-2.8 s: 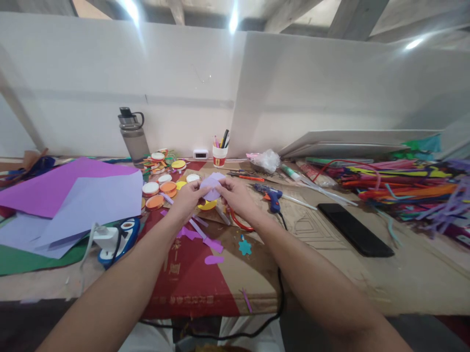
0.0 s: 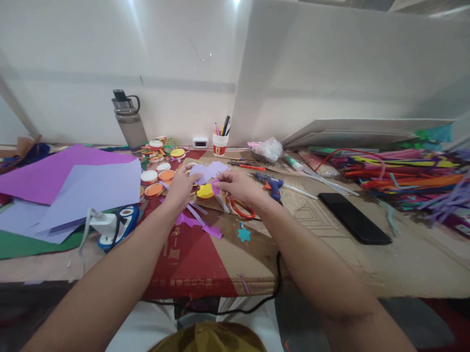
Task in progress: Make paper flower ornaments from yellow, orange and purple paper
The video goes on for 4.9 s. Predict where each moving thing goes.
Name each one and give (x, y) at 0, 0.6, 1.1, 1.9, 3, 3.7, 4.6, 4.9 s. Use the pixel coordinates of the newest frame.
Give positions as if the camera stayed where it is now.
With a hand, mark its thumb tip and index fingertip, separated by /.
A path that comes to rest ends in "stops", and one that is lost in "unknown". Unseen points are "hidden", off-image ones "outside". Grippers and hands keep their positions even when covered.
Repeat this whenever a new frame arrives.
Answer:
lavender and orange paper disc: (200, 174) (210, 177) (210, 177) (202, 176) (211, 177) (210, 178) (216, 182) (215, 185)
rounded purple paper petal: (215, 187) (216, 182) (213, 181) (210, 178) (229, 168) (226, 169) (224, 170) (222, 171)
left hand: (205, 173)/(199, 167) (215, 175)/(214, 181) (212, 175)/(211, 180) (210, 173)/(209, 176) (217, 180)/(211, 170) (216, 175)/(208, 174) (222, 181)/(217, 175) (221, 179)/(218, 180)
right hand: (215, 185)/(215, 188) (217, 179)/(219, 181) (217, 178)/(219, 180) (216, 202)/(216, 201) (226, 169)/(227, 169) (223, 169)/(225, 170) (221, 171)/(223, 171) (219, 173)/(222, 173)

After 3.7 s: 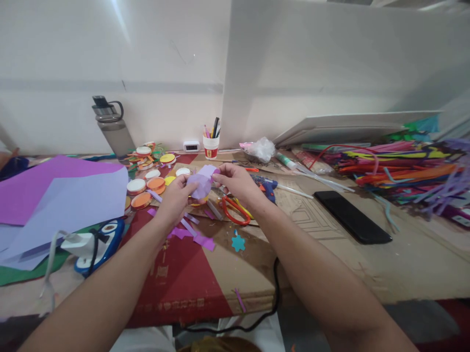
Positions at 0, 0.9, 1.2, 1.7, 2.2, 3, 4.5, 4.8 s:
rounded purple paper petal: (214, 175) (213, 177) (211, 178) (208, 180) (205, 178) (195, 177) hidden (187, 178)
blue hot glue gun: (269, 187) (269, 187) (269, 187) (269, 187) (269, 187) (269, 187) (229, 167) (227, 172)
left hand: (205, 182)/(197, 181) (211, 188)/(207, 182) (210, 186)/(208, 187) (207, 188)/(207, 184) (208, 185)/(207, 189) (200, 182)/(198, 183) unknown
right hand: (212, 175)/(215, 176) (210, 177)/(213, 177) (207, 180)/(212, 180) (206, 181)/(209, 182) (206, 182)/(204, 181) (219, 166)/(219, 167) (226, 183)/(225, 171) (227, 189)/(224, 179)

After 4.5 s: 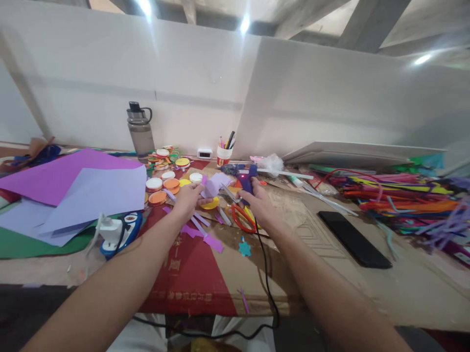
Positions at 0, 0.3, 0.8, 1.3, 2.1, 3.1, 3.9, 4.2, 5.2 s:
blue hot glue gun: (245, 176) (243, 180) (240, 184) (240, 184) (239, 184) (239, 185) (239, 186) (240, 185) (269, 178)
right hand: (239, 190)/(239, 180) (240, 195)/(237, 186) (236, 197)/(234, 185) (236, 198)/(234, 184) (236, 199)/(235, 184) (236, 199)/(234, 184) (236, 200)/(234, 187) (237, 200)/(235, 186) (264, 186)/(263, 187)

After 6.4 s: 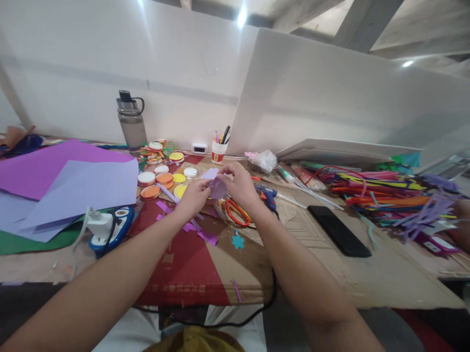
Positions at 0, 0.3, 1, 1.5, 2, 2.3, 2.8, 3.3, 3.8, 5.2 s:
rounded purple paper petal: (216, 181) (228, 178) (226, 181) (226, 181) (225, 181) (224, 182) (224, 182) (225, 182) (225, 182) (223, 178)
right hand: (220, 174)/(220, 175) (233, 171)/(233, 173) (229, 175)/(229, 176) (229, 175)/(229, 177) (228, 176)/(228, 177) (228, 177)/(228, 177) (228, 177)/(228, 178) (228, 177)/(228, 178) (226, 177)/(226, 175) (224, 180)/(226, 170)

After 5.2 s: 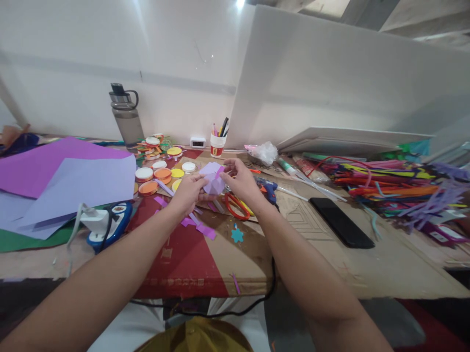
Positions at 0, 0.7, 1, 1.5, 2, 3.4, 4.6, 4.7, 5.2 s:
lavender and orange paper disc: (214, 183) (216, 184) (216, 184) (216, 184) (214, 182) (207, 173) (217, 162) (218, 162) (222, 156)
rounded purple paper petal: (220, 171) (223, 171) (224, 171) (224, 171) (221, 170) hidden (231, 152) (231, 152) (237, 147)
yellow round lid: hidden hidden hidden hidden hidden (207, 193) (203, 189) (202, 185) (196, 173)
left hand: (213, 180)/(216, 176) (215, 182)/(220, 178) (215, 182)/(220, 177) (216, 181)/(220, 177) (214, 181)/(218, 178) (207, 178)/(205, 174) (207, 197)/(210, 185) (208, 189)/(208, 181) (191, 154)/(202, 169)
right hand: (221, 173)/(223, 163) (222, 176)/(222, 162) (221, 177)/(222, 162) (221, 177)/(222, 161) (222, 173)/(225, 160) (208, 175)/(209, 180) (225, 168)/(224, 172) (225, 168)/(224, 172) (228, 163)/(227, 164)

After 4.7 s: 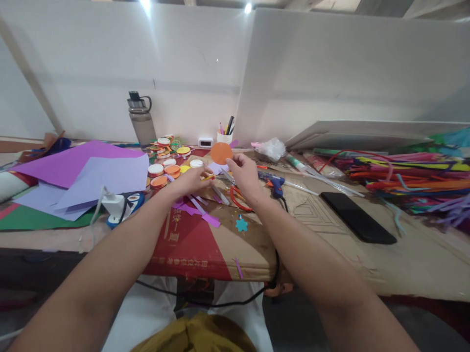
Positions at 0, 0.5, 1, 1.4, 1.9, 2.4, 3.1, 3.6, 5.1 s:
lavender and orange paper disc: (221, 154) (225, 148) (217, 155) (222, 158) (213, 165) (206, 162) stops
rounded purple paper petal: (234, 144) (239, 139) (227, 141) (228, 145) (215, 153) (207, 149) (201, 153) stops
blue hot glue gun: (275, 183) (275, 183) (275, 183) (275, 183) (275, 183) (269, 178) (273, 153) (230, 163) (229, 168)
yellow round lid: (207, 178) (201, 165) (203, 168) (201, 164) (212, 169) (206, 167) stops
left hand: (213, 182)/(214, 175) (196, 147)/(207, 162) (204, 155)/(211, 164) (204, 164)/(204, 162) (216, 168)/(215, 168) (210, 170)/(206, 169) (207, 168)/(206, 166) (204, 171)/(205, 165) (206, 173)/(210, 166)
right hand: (228, 159)/(227, 163) (231, 154)/(230, 156) (226, 158)/(225, 157) (230, 160)/(228, 161) (224, 162)/(222, 163) (262, 184)/(268, 180) (264, 171)/(266, 161) (226, 175)/(223, 162) (229, 182)/(226, 170)

